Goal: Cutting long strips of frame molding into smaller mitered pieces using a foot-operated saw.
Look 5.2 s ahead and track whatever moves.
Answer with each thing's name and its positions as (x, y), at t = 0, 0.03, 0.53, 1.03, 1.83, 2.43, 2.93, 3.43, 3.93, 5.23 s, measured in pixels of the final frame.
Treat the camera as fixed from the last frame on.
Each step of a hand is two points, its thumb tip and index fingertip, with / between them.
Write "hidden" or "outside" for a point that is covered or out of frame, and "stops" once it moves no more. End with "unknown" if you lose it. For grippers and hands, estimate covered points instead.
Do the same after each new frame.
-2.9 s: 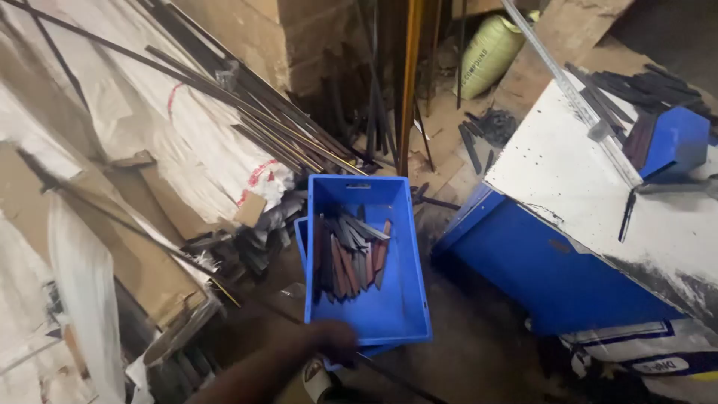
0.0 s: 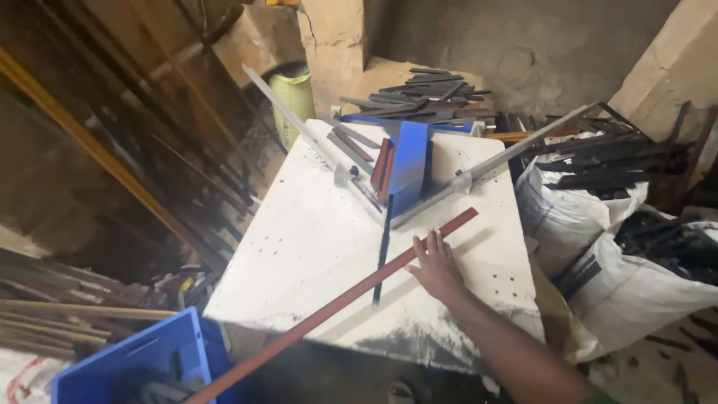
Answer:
long red-brown molding strip: (331, 309) (333, 302) (334, 278) (342, 264) (323, 260) (306, 269) (311, 283) (328, 272) (342, 257) (284, 287)
red-brown mitered piece: hidden hidden hidden hidden hidden hidden (435, 247) (441, 266) (441, 266) (458, 288)
right hand: (406, 271)/(414, 242) (404, 266)/(415, 237) (408, 238)/(420, 218) (413, 228)/(420, 211) (404, 224)/(415, 206) (407, 220)/(414, 202) (432, 259)/(426, 250) (398, 249)/(408, 225) (424, 224)/(435, 206) (418, 270)/(434, 251)

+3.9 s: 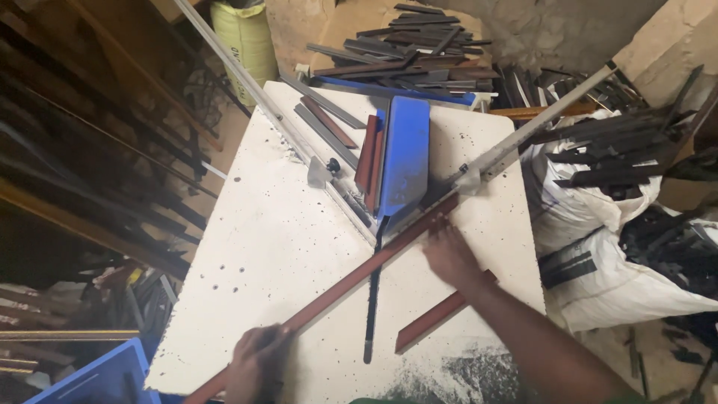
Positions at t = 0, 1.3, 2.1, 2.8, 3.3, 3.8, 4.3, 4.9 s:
long red-brown molding strip: (320, 303) (242, 368) (313, 315) (266, 341) (277, 350) (253, 373) (256, 385) (312, 322)
red-brown mitered piece: (443, 312) (464, 340) (477, 364) stops
red-brown mitered piece: hidden (448, 325) (463, 360) stops
red-brown mitered piece: hidden hidden hidden hidden (426, 235) (430, 255) (467, 329) (460, 335)
left hand: (272, 353)/(281, 331) (289, 348)/(299, 328) (274, 379)/(277, 344) (265, 354)/(277, 334) (266, 375)/(277, 351) (268, 380)/(277, 356) (301, 358)/(308, 340) (279, 367)/(287, 342)
right hand: (420, 247)/(434, 222) (419, 322)/(435, 289) (411, 258)/(425, 232) (407, 243)/(426, 234) (421, 293)/(421, 262) (400, 282)/(405, 262) (417, 343)/(427, 311) (414, 259)/(429, 231)

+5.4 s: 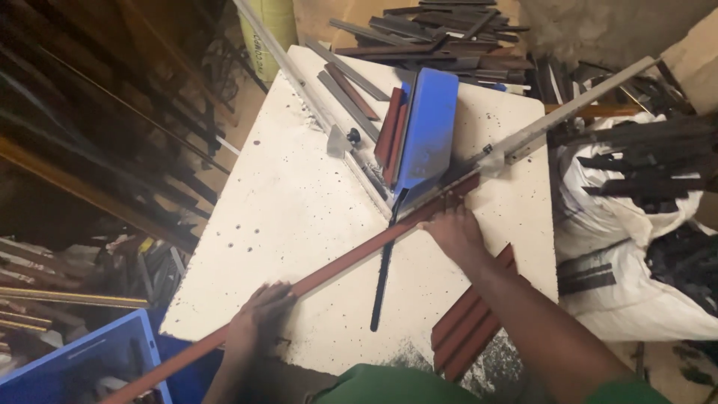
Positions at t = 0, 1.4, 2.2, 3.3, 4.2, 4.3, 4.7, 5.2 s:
long red-brown molding strip: (292, 293) (270, 318) (329, 280) (277, 297) (292, 329) (311, 319) (319, 289) (275, 306)
red-brown mitered piece: hidden (447, 300) (442, 331) stops
left hand: (278, 308)/(291, 291) (293, 318)/(307, 302) (275, 335)/(286, 304) (265, 308)/(276, 295) (340, 307)/(349, 296) (353, 301)/(363, 291) (290, 327)/(301, 304) (278, 317)/(289, 298)
right hand: (421, 224)/(441, 208) (458, 287)/(443, 272) (425, 239)/(439, 213) (426, 228)/(433, 204) (418, 305)/(413, 272) (410, 287)/(411, 255) (440, 246)/(439, 217) (440, 240)/(436, 209)

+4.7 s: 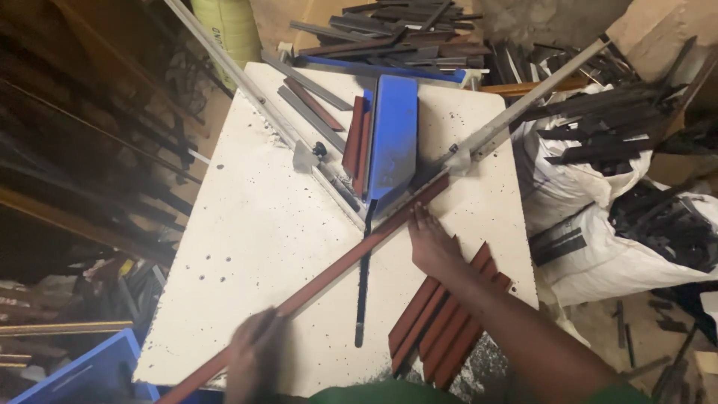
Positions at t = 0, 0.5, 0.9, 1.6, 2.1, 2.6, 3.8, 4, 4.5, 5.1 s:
long red-brown molding strip: (303, 295) (260, 319) (246, 330) (287, 338) (300, 305) (258, 324) (294, 327) (299, 314) (263, 331) (213, 371)
red-brown mitered piece: hidden hidden (403, 219) (423, 329) stops
left hand: (277, 337)/(285, 312) (264, 329)/(273, 308) (264, 329)/(273, 310) (338, 309)/(344, 297) (283, 335)/(290, 314) (279, 316)/(282, 305) (327, 318)/(330, 306) (285, 345)/(290, 326) (270, 339)/(274, 318) (264, 339)/(274, 323)
right hand: (420, 237)/(415, 209) (419, 231)/(412, 201) (414, 228)/(409, 202) (390, 292)/(392, 261) (417, 237)/(423, 209) (414, 224)/(419, 200) (403, 259)/(413, 229) (415, 237)/(424, 211) (398, 235)/(421, 208) (396, 254)/(410, 211)

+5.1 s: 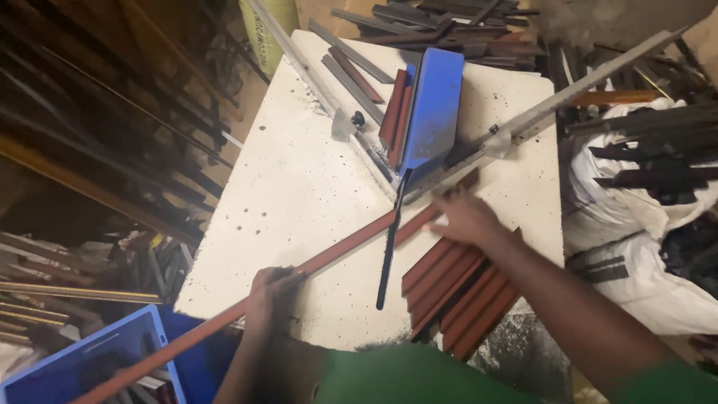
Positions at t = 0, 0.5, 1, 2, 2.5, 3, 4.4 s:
long red-brown molding strip: (241, 307) (328, 293) (345, 255) (268, 303) (338, 275) (372, 241) (351, 274)
red-brown mitered piece: (436, 209) (452, 264) stops
red-brown mitered piece: hidden hidden hidden (442, 221) (445, 256) stops
left hand: (289, 286)/(299, 274) (372, 269)/(374, 259) (310, 296)/(318, 273) (298, 293)/(308, 276) (371, 263)/(375, 254) (324, 283)/(331, 267) (303, 298)/(306, 301)
right hand: (423, 224)/(441, 184) (408, 267)/(426, 235) (446, 211)/(461, 187) (427, 233)/(444, 192) (407, 259)/(424, 227) (450, 208)/(469, 181) (511, 274)/(476, 256)

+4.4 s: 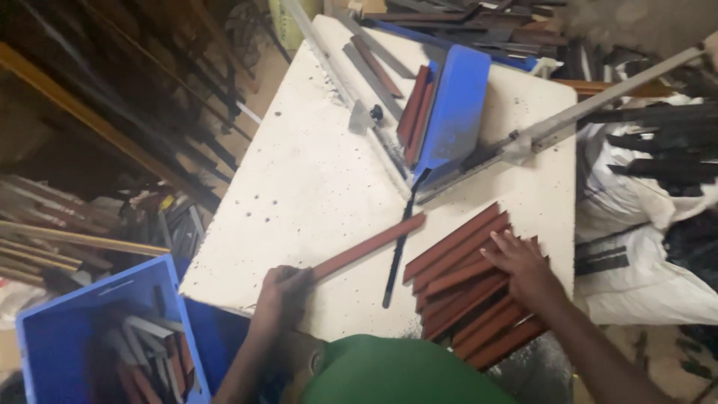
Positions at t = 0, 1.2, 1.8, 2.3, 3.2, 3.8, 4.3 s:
long red-brown molding strip: (353, 254) (447, 186) (457, 185) (453, 206) (383, 192) (387, 189) (381, 172)
left hand: (306, 273)/(309, 276) (294, 253)/(289, 225) (294, 253)/(289, 228) (299, 259)/(296, 232) (374, 205)/(379, 175) (387, 203)/(372, 163) (387, 183)/(372, 147)
right hand: (510, 266)/(477, 246) (450, 194)/(469, 187) (459, 198)/(469, 191) (506, 192)/(495, 187) (522, 290)/(519, 276) (539, 299)/(539, 279) (501, 248)/(498, 229)

